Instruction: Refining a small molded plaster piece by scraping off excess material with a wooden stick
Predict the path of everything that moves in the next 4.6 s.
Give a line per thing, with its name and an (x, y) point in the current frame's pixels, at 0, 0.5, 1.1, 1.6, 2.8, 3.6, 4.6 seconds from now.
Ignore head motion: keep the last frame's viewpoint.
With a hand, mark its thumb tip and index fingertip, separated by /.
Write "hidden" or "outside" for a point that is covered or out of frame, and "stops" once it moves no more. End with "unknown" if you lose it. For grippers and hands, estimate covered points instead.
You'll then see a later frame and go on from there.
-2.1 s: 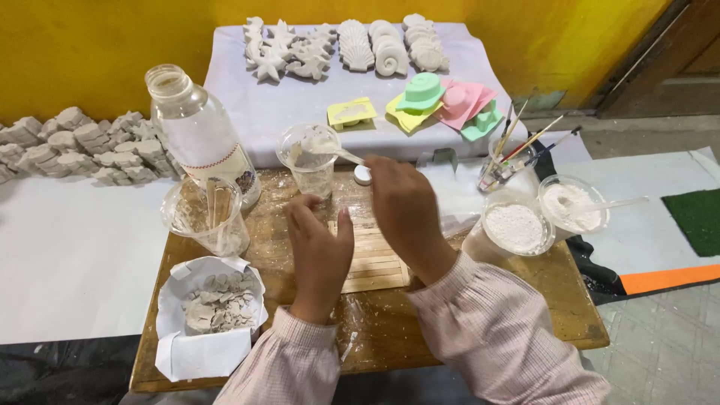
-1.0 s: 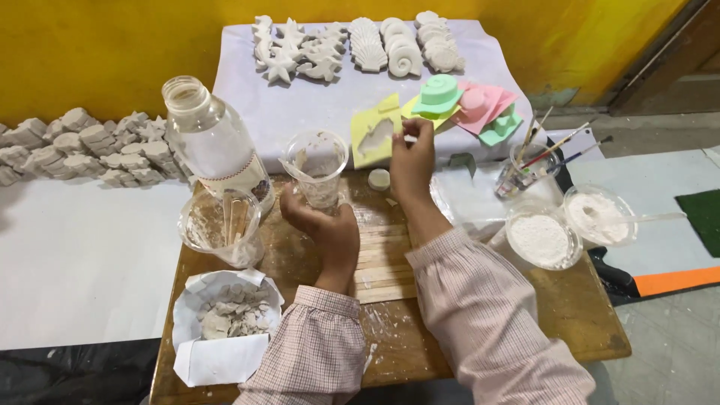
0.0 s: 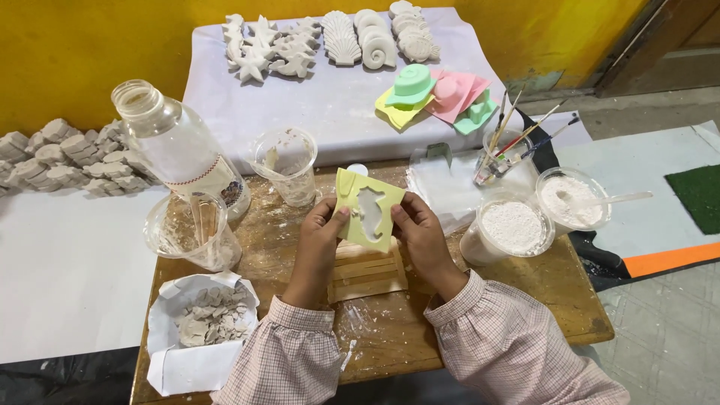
left hand: (346, 205)/(355, 204) (339, 198)/(354, 206) (335, 201)/(349, 210) (340, 201)/(350, 212) (329, 197)/(346, 206) (334, 198)/(339, 202) (348, 202)/(361, 205)
right hand: (398, 207)/(391, 199) (376, 216)/(378, 212) (376, 215)/(381, 219) (381, 217)/(380, 218) (371, 224)/(372, 227) (377, 218)/(372, 216) (388, 221)/(381, 207)

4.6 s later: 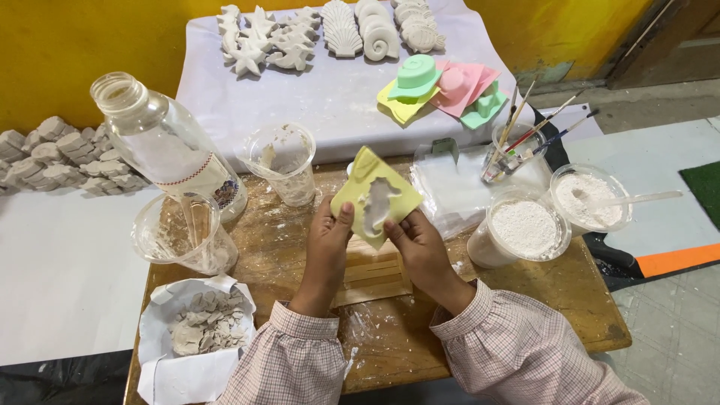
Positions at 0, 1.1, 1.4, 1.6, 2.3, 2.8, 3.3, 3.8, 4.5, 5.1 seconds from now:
yellow silicone seahorse mold: (375, 197) (378, 214) (376, 215) (377, 216) (378, 220) (378, 220) (376, 218) (374, 222) (395, 211) (387, 197)
plaster seahorse piece: (377, 202) (377, 220) (375, 223) (375, 223) (377, 225) (372, 224) (370, 222) (379, 218) (382, 210) (364, 210)
left hand: (347, 203)/(361, 206) (349, 206)/(353, 219) (348, 205)/(351, 218) (350, 206)/(352, 220) (355, 210)/(356, 223) (356, 208)/(354, 223) (354, 207)/(354, 219) (352, 216)/(352, 213) (333, 214)/(351, 209) (373, 214)/(362, 203)
right hand: (390, 223)/(383, 207) (403, 212)/(387, 199) (404, 214)/(389, 200) (402, 214)/(387, 200) (403, 219)/(390, 209) (395, 216)/(384, 211) (393, 215)/(382, 213) (395, 214)/(383, 207) (402, 205)/(393, 209) (377, 215)/(378, 217)

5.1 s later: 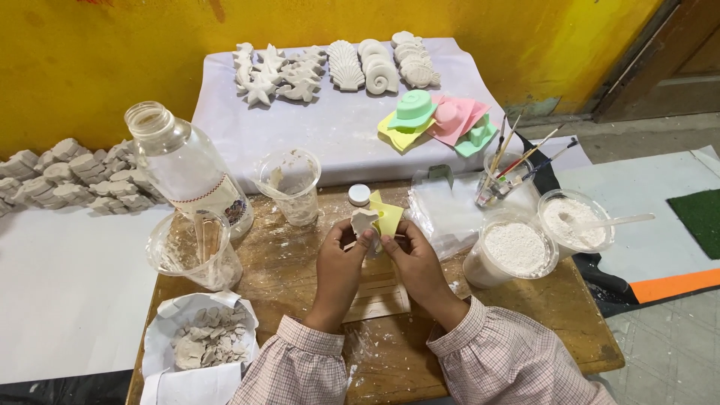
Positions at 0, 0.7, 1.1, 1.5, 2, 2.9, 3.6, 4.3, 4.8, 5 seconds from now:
yellow silicone seahorse mold: (386, 216) (387, 233) (389, 237) (388, 237) (387, 233) (386, 229) (378, 235) (379, 244) (385, 238) (378, 251)
plaster seahorse piece: (364, 228) (366, 229) (368, 230) (365, 229) (344, 222) (328, 227) (327, 224) (331, 224) (331, 238) (322, 341)
left hand: (373, 232)/(362, 222) (373, 230)/(359, 219) (376, 233)/(363, 221) (368, 229)/(358, 214) (339, 221)/(340, 209) (315, 218)/(332, 205) (314, 217)/(325, 210) (319, 219)/(329, 211) (324, 237)/(336, 223) (313, 343)/(324, 305)
right hand: (376, 232)/(377, 235) (390, 231)/(393, 240) (393, 233)/(394, 236) (394, 229)/(391, 234) (404, 228)/(398, 226) (396, 232)/(410, 221) (382, 239)/(395, 216) (385, 236)/(391, 223) (389, 238)/(395, 218) (378, 255)/(380, 222)

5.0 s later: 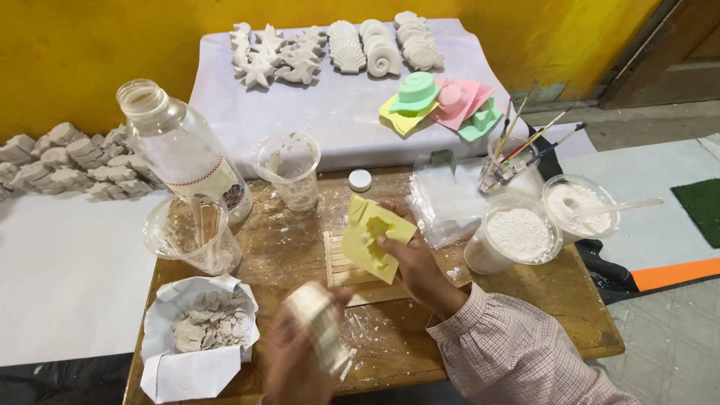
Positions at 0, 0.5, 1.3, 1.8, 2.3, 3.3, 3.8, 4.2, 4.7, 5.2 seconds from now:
yellow silicone seahorse mold: (377, 237) (246, 322) (280, 279) (244, 318) (275, 281) (266, 325) (276, 297) (276, 299) (310, 252) (365, 120)
plaster seahorse piece: (318, 326) (150, 361) (158, 360) (163, 361) (165, 361) (164, 357) (186, 375) (203, 349) (195, 351) (192, 365)
left hand: (310, 327)/(321, 291) (131, 369)/(139, 333) (147, 371)/(141, 343) (154, 369)/(144, 344) (154, 369)/(146, 342) (153, 367)/(139, 341) (195, 379)/(167, 360) (213, 354)/(188, 339) (204, 357)/(171, 350) (198, 364)/(165, 366)
right hand: (377, 241)/(378, 208) (255, 332)/(231, 344) (284, 289)/(280, 257) (265, 312)/(237, 307) (282, 294)/(273, 264) (278, 314)/(234, 324) (293, 306)/(272, 261) (306, 299)/(268, 274) (316, 243)/(324, 211) (372, 103)/(411, 104)

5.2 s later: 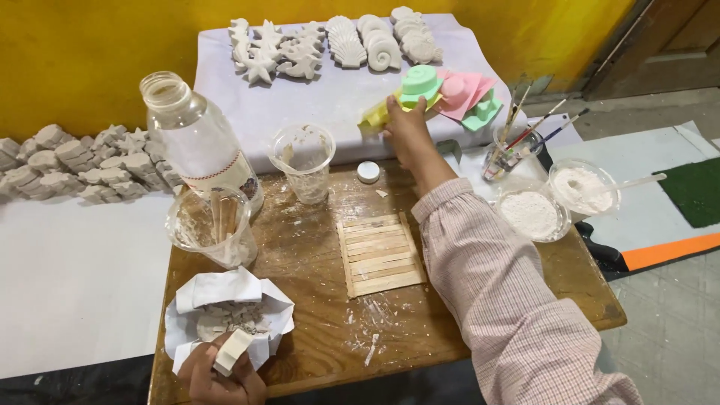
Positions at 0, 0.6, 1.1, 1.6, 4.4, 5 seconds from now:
plaster seahorse piece: (232, 352) (226, 388) (244, 396) (347, 198) hidden (326, 378)
white paper tray of plaster scraps: (228, 318) (224, 325) (230, 327) (230, 327) (230, 327) (265, 307)
wooden scraping stick: hidden hidden hidden hidden (177, 286) (302, 264)
left hand: (237, 351)/(207, 353) (233, 389)/(199, 386) (230, 402)/(241, 366) (350, 198)/(328, 188) unknown
right hand: (391, 94)/(425, 96) (252, 275)/(230, 268) (303, 295)/(289, 279) (375, 231)/(368, 219) (214, 283)/(237, 264) (309, 277)/(315, 293)

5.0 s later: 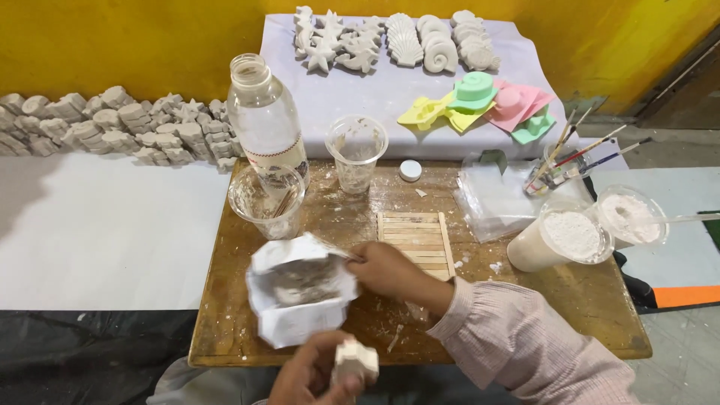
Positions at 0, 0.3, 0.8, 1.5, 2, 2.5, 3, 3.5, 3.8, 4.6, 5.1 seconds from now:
plaster seahorse piece: (356, 363) (363, 291) (400, 210) (404, 212) (383, 204) (414, 231) (405, 225) (406, 223) (405, 224) (414, 229) (412, 227)
white paper tray of plaster scraps: (302, 289) (396, 257) (412, 262) stops
wooden scraping stick: (341, 254) (430, 230) (443, 195) (428, 216) (440, 210) (439, 214) (445, 201) (426, 209) (425, 211) (421, 217) (419, 221)
left hand: (361, 377)/(354, 343) (369, 297)/(366, 273) (404, 221)/(397, 192) (412, 232)/(389, 197) (392, 219)/(379, 184) (411, 251)/(419, 210) (402, 246)/(398, 211) (413, 238)/(394, 198) (413, 238)/(395, 200) (421, 242)/(410, 213) (420, 241)/(401, 207)
right hand: (346, 268)/(350, 283) (435, 246)/(441, 260) (460, 204)/(451, 204) (451, 229)/(445, 217) (459, 223)/(454, 213) (459, 224)/(451, 215) (467, 220)/(463, 210) (453, 228)/(449, 214) (451, 229)/(447, 217) (445, 230)/(439, 217) (442, 231)/(439, 220)

